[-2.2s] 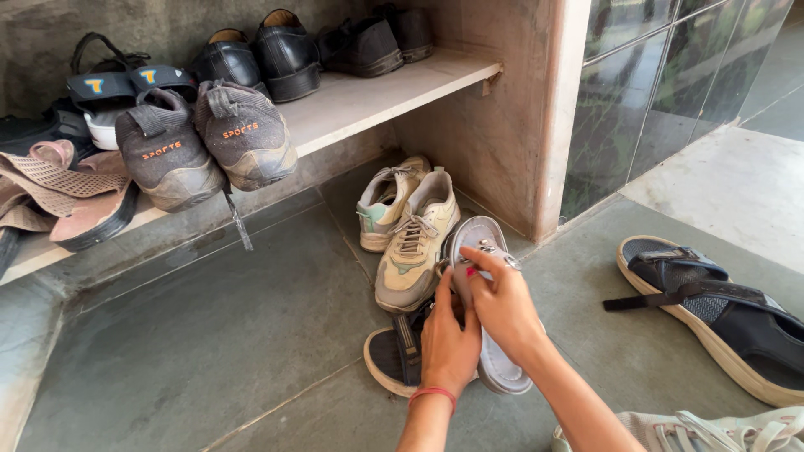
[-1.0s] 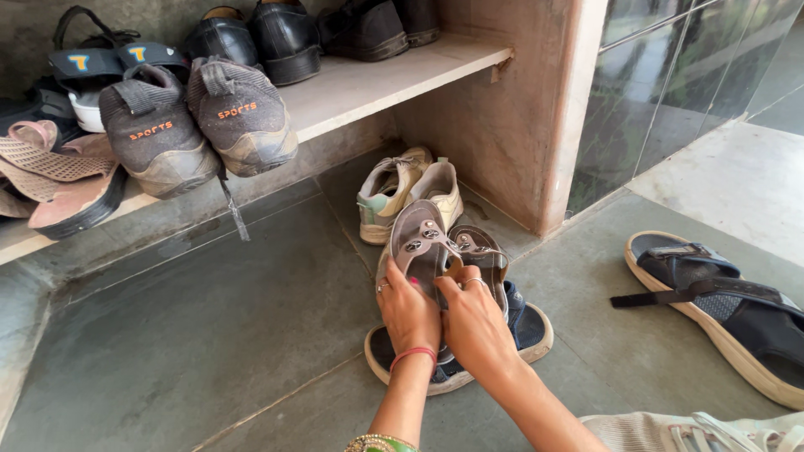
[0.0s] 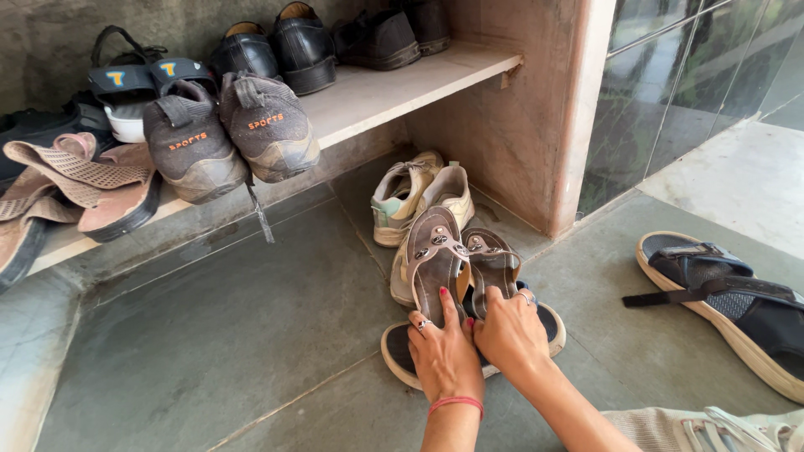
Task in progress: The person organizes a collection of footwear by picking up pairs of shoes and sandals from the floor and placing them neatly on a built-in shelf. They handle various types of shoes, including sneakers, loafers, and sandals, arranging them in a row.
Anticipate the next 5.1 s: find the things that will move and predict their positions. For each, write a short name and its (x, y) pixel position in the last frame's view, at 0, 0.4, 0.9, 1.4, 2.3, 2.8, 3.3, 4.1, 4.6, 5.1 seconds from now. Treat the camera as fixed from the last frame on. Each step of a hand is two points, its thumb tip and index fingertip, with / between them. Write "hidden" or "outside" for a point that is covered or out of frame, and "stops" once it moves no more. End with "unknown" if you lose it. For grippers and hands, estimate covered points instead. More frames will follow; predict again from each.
brown flip-flop with tan straps and pale sole: (437, 271) (437, 271) (431, 266) (417, 242) (398, 186) (305, 87) (205, 52) (294, 80) (299, 72) (309, 79)
brown flip-flop with tan straps and pale sole: (492, 272) (494, 277) (493, 275) (493, 266) (579, 215) (611, 187) (469, 139) (426, 112) (408, 91) (384, 72)
left hand: (468, 321)/(442, 291) (475, 345)/(436, 292) (468, 328)/(432, 282) (464, 256)/(435, 266) (505, 196)/(450, 205) (491, 149)/(367, 176) (393, 168)/(280, 183) (388, 123)/(345, 119) (380, 119)/(351, 104) (364, 118)/(355, 97)
right hand: (478, 324)/(494, 302) (480, 332)/(505, 306) (478, 319)/(497, 292) (475, 276)/(504, 250) (528, 226)/(589, 152) (559, 236)/(705, 83) (468, 257)/(533, 157) (428, 183)/(459, 117) (404, 143)/(411, 94) (396, 106)/(394, 76)

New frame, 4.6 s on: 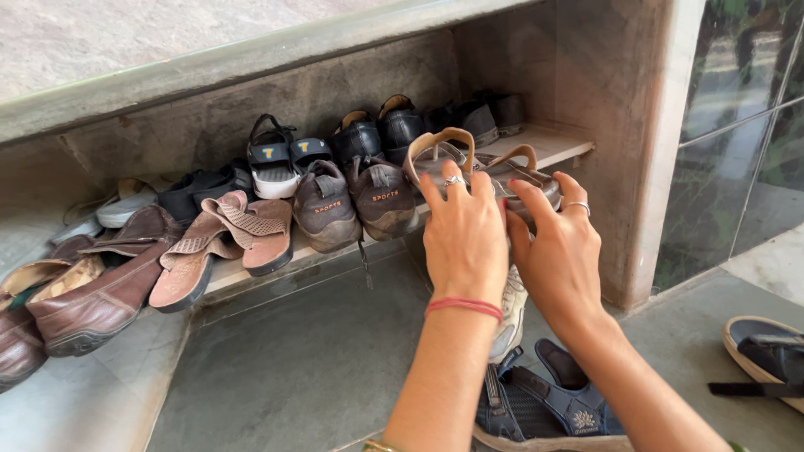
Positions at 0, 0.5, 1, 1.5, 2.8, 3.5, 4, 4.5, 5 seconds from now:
brown flip-flop with tan straps and pale sole: (441, 164) (429, 161) (429, 162) (422, 163) (424, 167) (426, 165) (420, 168) (428, 176) (434, 181)
brown flip-flop with tan straps and pale sole: (518, 180) (490, 159) (482, 161) (484, 159) (480, 166) (478, 166) (472, 169) (483, 166) (495, 155)
left hand: (497, 199)/(476, 187) (469, 191)/(463, 175) (464, 193)/(456, 173) (448, 194)/(443, 188) (460, 212)/(456, 213) (455, 210)/(451, 203) (449, 218)/(443, 190) (458, 213)/(449, 199) (469, 214)/(457, 201)
right hand: (512, 215)/(520, 182) (498, 185)/(497, 162) (485, 193)/(482, 175) (503, 175)/(502, 160) (483, 197)/(486, 177) (491, 218)/(477, 176) (499, 214)/(486, 181) (519, 207)/(510, 185) (527, 184)/(522, 167)

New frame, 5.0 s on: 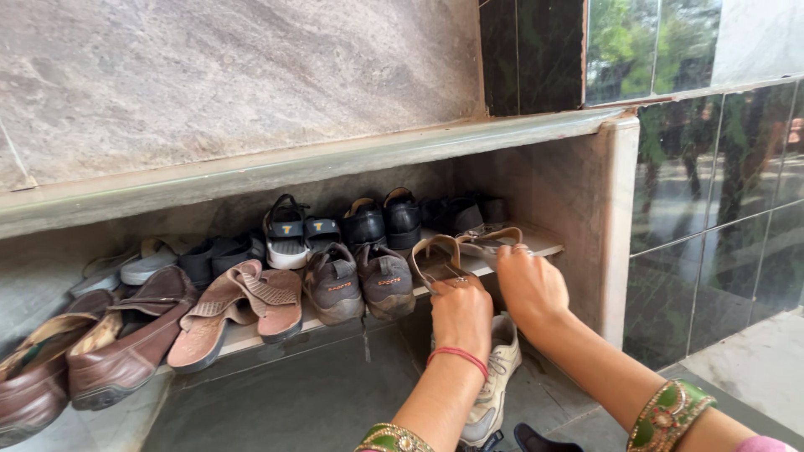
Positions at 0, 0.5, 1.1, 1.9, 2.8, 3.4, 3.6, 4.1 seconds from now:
left hand: (466, 293)/(456, 280) (454, 292)/(452, 289) (462, 296)/(460, 294) (461, 296)/(454, 284) (474, 296)/(471, 293) (494, 317)/(490, 296) (513, 350)/(511, 342) (573, 423)/(576, 428)
right hand: (515, 273)/(511, 259) (510, 286)/(508, 268) (510, 285)/(503, 272) (507, 300)/(490, 273) (495, 297)/(490, 290) (510, 325)/(503, 296) (528, 359)/(521, 334) (615, 404)/(614, 390)

